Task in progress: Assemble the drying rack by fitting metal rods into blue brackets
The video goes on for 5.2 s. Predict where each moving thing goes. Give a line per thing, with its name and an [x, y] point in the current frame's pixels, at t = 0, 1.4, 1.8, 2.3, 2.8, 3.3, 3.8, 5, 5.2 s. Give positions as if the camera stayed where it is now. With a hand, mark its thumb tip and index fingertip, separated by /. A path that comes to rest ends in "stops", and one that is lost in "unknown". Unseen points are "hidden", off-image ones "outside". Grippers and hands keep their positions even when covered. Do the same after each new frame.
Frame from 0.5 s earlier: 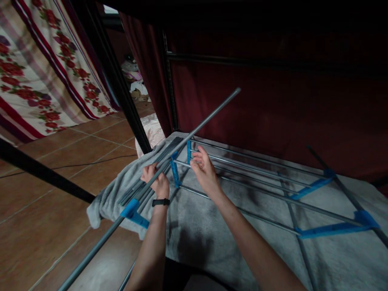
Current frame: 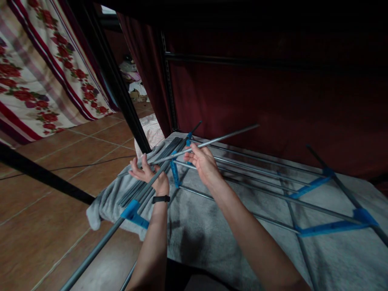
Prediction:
grey metal rod: [193, 149] [236, 219] [227, 218] [227, 221] [224, 221] [227, 219] [229, 220] [233, 227] [232, 225]
left hand: [156, 166]/[151, 158] [213, 217]/[229, 210] [211, 217]/[220, 214] [212, 218]/[219, 216] [211, 219]/[214, 218] [205, 214]/[206, 211] [205, 218]/[209, 214] [206, 220]/[212, 216] [203, 218]/[208, 211]
right hand: [192, 143]/[194, 145] [280, 233]/[272, 231] [272, 229]/[270, 231] [279, 235]/[279, 235] [275, 235]/[273, 233] [280, 234]/[280, 237] [280, 237]/[279, 238] [283, 243]/[283, 240] [283, 242]/[283, 240]

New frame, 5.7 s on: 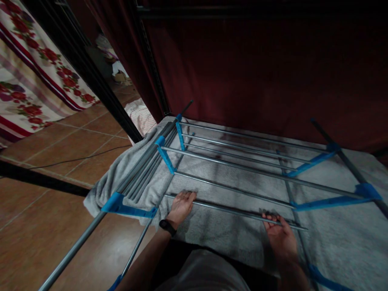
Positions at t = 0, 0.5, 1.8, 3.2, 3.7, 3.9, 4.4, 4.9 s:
grey metal rod: [226, 209] [225, 208] [227, 202] [231, 208] [235, 209] [234, 209] [232, 208] [229, 206]
left hand: [190, 201]/[196, 198] [191, 202]/[195, 199] [192, 197]/[193, 194] [193, 200]/[198, 197] [202, 205]/[201, 198] stops
right hand: [279, 217]/[278, 219] [280, 215]/[278, 216] [284, 216]/[283, 216] [287, 221]/[286, 220] [299, 226]/[292, 222] unknown

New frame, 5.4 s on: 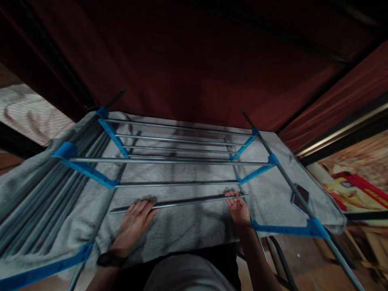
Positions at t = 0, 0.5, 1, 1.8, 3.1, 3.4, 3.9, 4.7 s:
grey metal rod: [187, 202] [186, 202] [184, 199] [182, 192] [181, 185] [181, 183] stops
left hand: [156, 211]/[156, 204] [154, 211]/[154, 203] [151, 211]/[153, 206] [149, 207]/[154, 202] [154, 195]/[154, 191] [155, 191]/[154, 187] [154, 189]/[154, 184] [155, 185]/[155, 181]
right hand: [236, 194]/[235, 194] [236, 193]/[235, 193] [235, 189]/[235, 189] [234, 177]/[234, 177] [235, 177]/[236, 176] [237, 177]/[236, 177] [247, 184]/[247, 176] [244, 184]/[249, 176]

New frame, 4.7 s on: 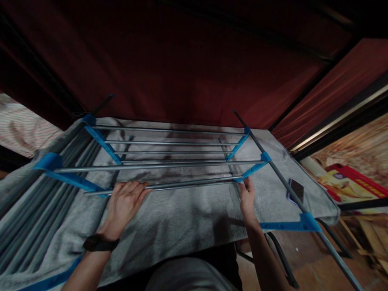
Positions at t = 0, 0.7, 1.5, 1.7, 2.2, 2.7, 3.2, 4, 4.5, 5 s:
grey metal rod: [176, 185] [179, 187] [183, 182] [184, 182] [182, 182] [179, 184] [178, 184] [181, 183] stops
left hand: [148, 191]/[148, 187] [150, 191]/[151, 188] [60, 188]/[93, 184] [59, 183]/[94, 186] [51, 187]/[87, 186] [57, 188]/[91, 186] [66, 183]/[90, 186] [65, 184]/[89, 186] [72, 184]/[99, 187] unknown
right hand: [239, 183]/[244, 174] [203, 188]/[196, 179] [203, 186]/[192, 182] [203, 186]/[192, 181] [200, 186]/[191, 181] [120, 194]/[110, 187] [112, 194]/[97, 186] [125, 190]/[107, 184] [127, 191]/[109, 189] [127, 191]/[110, 188]

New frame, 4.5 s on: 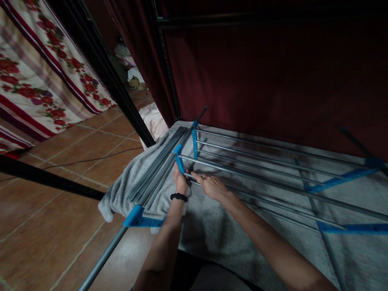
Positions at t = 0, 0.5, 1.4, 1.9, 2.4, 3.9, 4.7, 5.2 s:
right hand: [203, 182]/[192, 175] [203, 181]/[192, 174] [199, 181]/[194, 174] [254, 217]/[244, 207] [325, 241]/[330, 230] [317, 227]/[323, 231] [317, 227]/[323, 230] [316, 229]/[326, 234]

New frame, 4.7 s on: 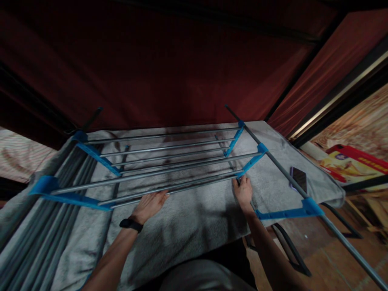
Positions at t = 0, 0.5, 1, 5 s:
metal drying rack with blue brackets: [179, 168] [185, 167] [188, 166] hidden
left hand: [166, 195]/[168, 193] [166, 197]/[163, 198] [165, 197]/[165, 202] [159, 200]/[162, 197]

